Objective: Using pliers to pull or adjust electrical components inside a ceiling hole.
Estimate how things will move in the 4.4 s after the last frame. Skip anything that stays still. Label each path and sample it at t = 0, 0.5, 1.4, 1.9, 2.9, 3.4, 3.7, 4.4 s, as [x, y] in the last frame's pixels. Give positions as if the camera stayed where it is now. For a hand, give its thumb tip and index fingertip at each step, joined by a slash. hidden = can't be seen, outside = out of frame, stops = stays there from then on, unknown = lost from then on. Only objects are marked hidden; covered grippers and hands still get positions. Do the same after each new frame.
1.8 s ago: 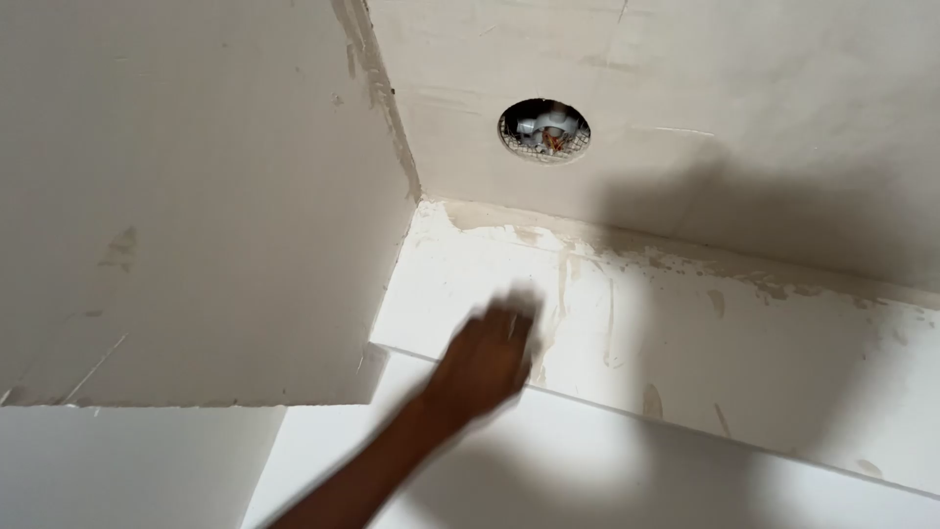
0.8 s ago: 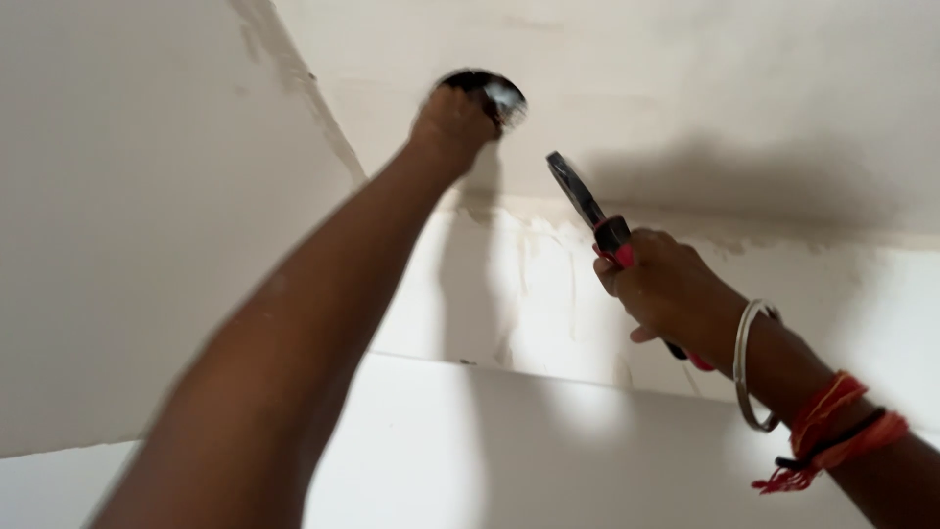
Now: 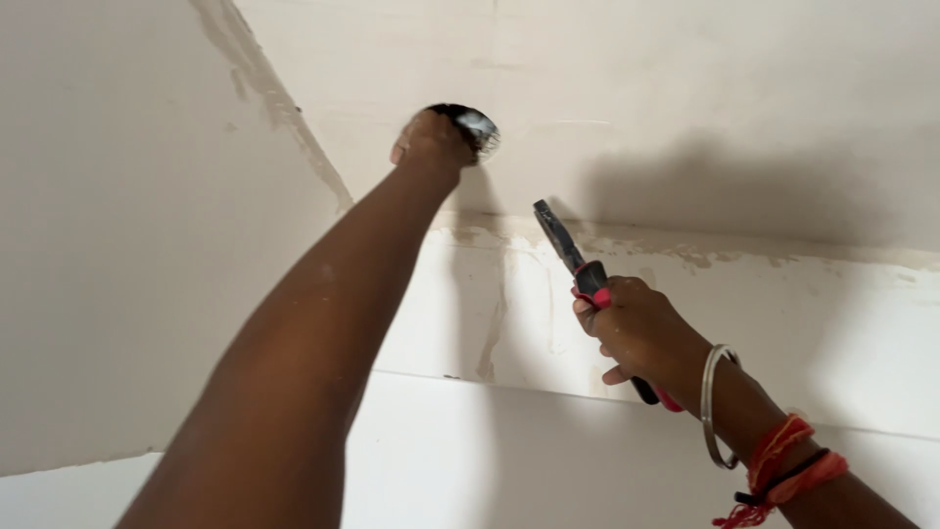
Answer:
red and black pliers: [595, 291] [594, 309] [536, 278] [470, 226] [468, 219] [452, 246] [451, 278] [479, 229]
left hand: [430, 158]/[427, 149] [442, 184]/[438, 181] [423, 166]/[416, 163] [428, 140]/[427, 127] [437, 150]/[437, 144] [474, 232]/[477, 254] [436, 249]/[454, 253] [452, 166]/[445, 157]
right hand: [571, 304]/[588, 316] [582, 332]/[570, 328] [525, 282]/[520, 294] [468, 238]/[452, 234] [459, 217]/[450, 223] [452, 275]/[466, 281] [452, 296]/[473, 291] [478, 231]/[468, 235]

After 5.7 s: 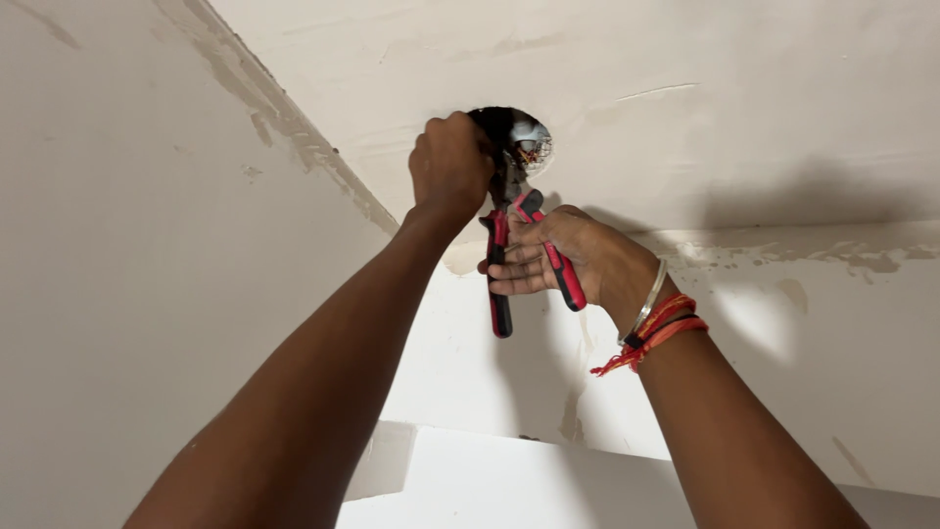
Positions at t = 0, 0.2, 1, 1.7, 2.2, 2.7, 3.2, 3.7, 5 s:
red and black pliers: [517, 228] [509, 217] [498, 221] [505, 230] [516, 228] [513, 219] [509, 200] [502, 196] [522, 327]
left hand: [483, 159]/[478, 148] [481, 162]/[477, 151] [481, 153]/[480, 148] [481, 160]/[483, 157] [490, 154]/[485, 155] [498, 149]/[488, 150] [490, 143]/[482, 149] [483, 140]/[473, 151] [469, 191]/[474, 158]
right hand: [514, 232]/[505, 232] [509, 223]/[503, 218] [493, 226]/[480, 226] [498, 224]/[483, 225] [512, 223]/[503, 218] [509, 217]/[508, 207] [504, 199]/[499, 197] [495, 190]/[483, 188] [499, 338]/[507, 339]

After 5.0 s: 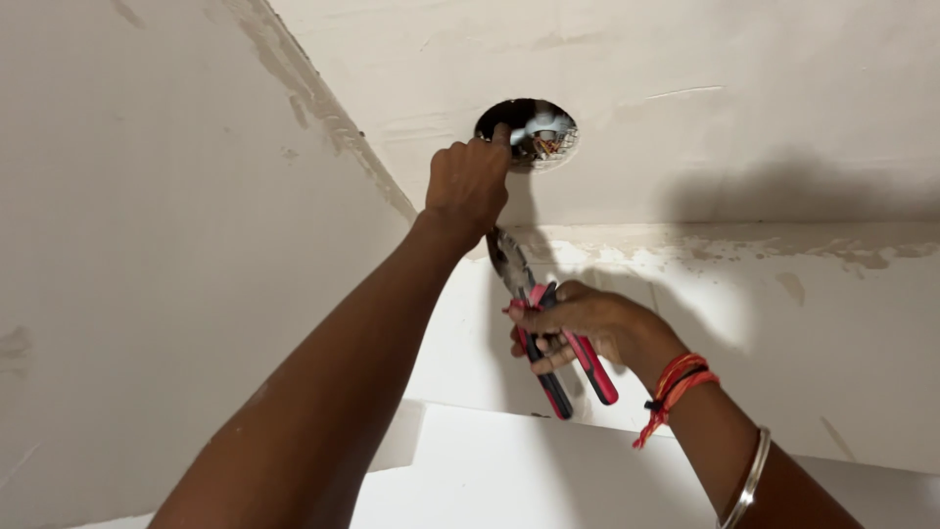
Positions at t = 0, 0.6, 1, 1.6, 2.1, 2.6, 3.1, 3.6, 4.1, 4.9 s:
red and black pliers: [536, 313] [543, 239] [525, 215] [508, 193] [510, 191] [519, 195] [492, 204] [461, 461] outside [696, 449]
left hand: [485, 178]/[492, 145] [513, 154]/[505, 143] [520, 167]/[507, 150] [512, 133]/[504, 133] [504, 140]/[493, 130] [501, 147]/[492, 139] [497, 141]/[487, 132] [499, 251]/[488, 237] [521, 261]/[513, 247] [553, 154]/[559, 155]
right hand: [514, 323]/[519, 324] [525, 223]/[527, 234] [510, 201]/[504, 212] [496, 176]/[490, 188] [493, 172]/[486, 187] [487, 189]/[485, 193] [469, 197]/[474, 197] [454, 465]/[458, 465] [544, 527]/[555, 510] [690, 472]/[698, 459]

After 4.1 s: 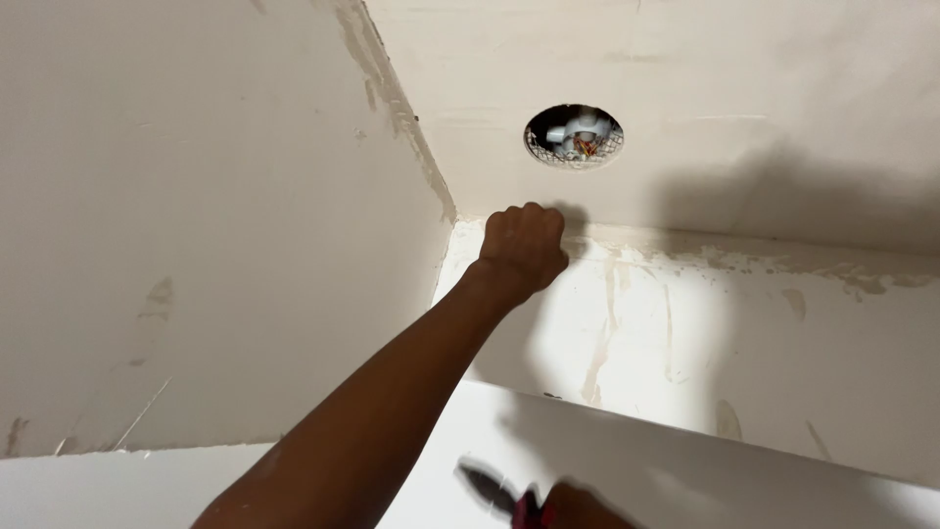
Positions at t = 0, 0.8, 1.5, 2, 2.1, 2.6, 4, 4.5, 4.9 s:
red and black pliers: [524, 510] [686, 437] [689, 453] [696, 393] [697, 385] [749, 393] [661, 357] [667, 371] [676, 376]
left hand: [550, 251]/[543, 237] [595, 154]/[599, 157] [600, 161]/[588, 142] [590, 190]/[600, 144] [589, 199]/[595, 146] [585, 175]/[583, 128] [587, 139]/[588, 130] [580, 146]/[583, 144] [549, 153]/[547, 148]
right hand: [540, 490]/[547, 478] [680, 456]/[686, 447] [681, 471]/[675, 465] [674, 386]/[669, 400] [678, 378]/[678, 391] [725, 384]/[721, 401] [642, 352]/[651, 355] [647, 366]/[647, 372] [656, 368]/[662, 376]

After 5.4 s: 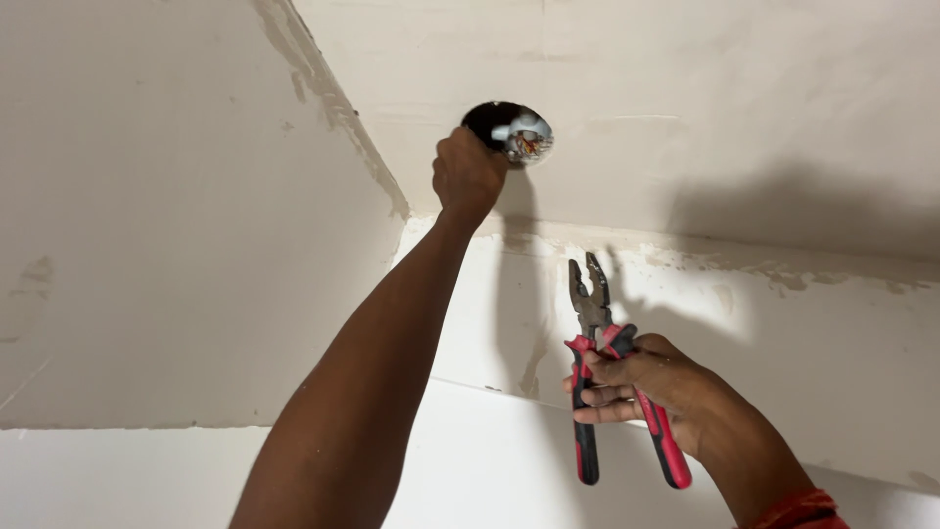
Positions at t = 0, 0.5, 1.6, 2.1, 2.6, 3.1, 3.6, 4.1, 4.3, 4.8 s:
red and black pliers: [605, 357] [515, 260] [528, 238] [529, 227] [528, 228] [528, 208] [528, 205] [531, 195] [529, 193] [524, 206]
left hand: [489, 152]/[475, 151] [497, 154]/[478, 134] [493, 174]/[491, 146] [491, 172]/[475, 169] [493, 174]/[476, 172] [494, 168]/[475, 169] [499, 161]/[479, 160] [496, 160]/[481, 158] [497, 163]/[480, 159] [506, 171]/[480, 171]
right hand: [584, 352]/[584, 362] [501, 257]/[494, 261] [514, 240]/[519, 237] [510, 228]/[513, 235] [514, 233]/[514, 231] [514, 211]/[519, 208] [509, 207]/[523, 203] [511, 198]/[517, 203] [512, 203]/[517, 203] [489, 225]/[513, 223]

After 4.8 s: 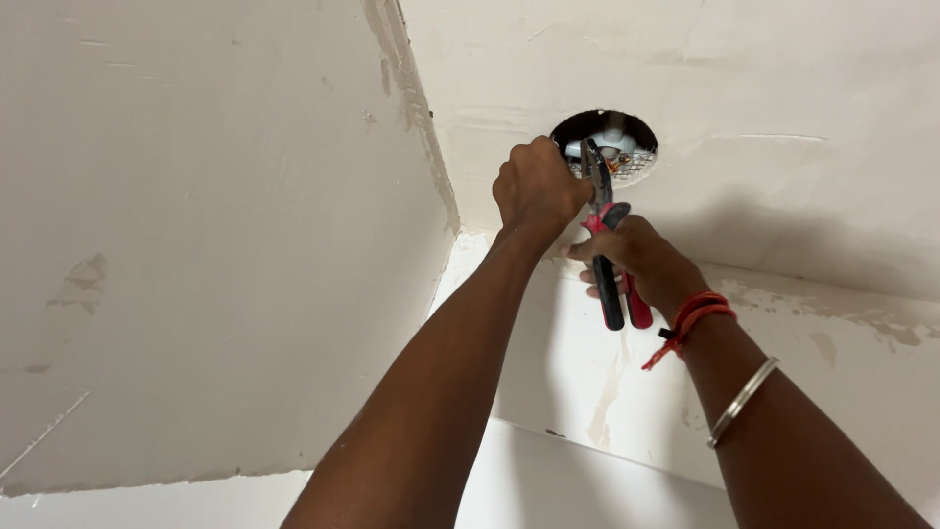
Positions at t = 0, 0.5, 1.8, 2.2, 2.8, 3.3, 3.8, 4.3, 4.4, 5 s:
red and black pliers: [607, 231] [590, 252] hidden hidden outside [647, 346] [642, 343] [643, 343] [645, 343] [654, 350]
right hand: [564, 248]/[590, 249] [556, 242]/[565, 262] unknown

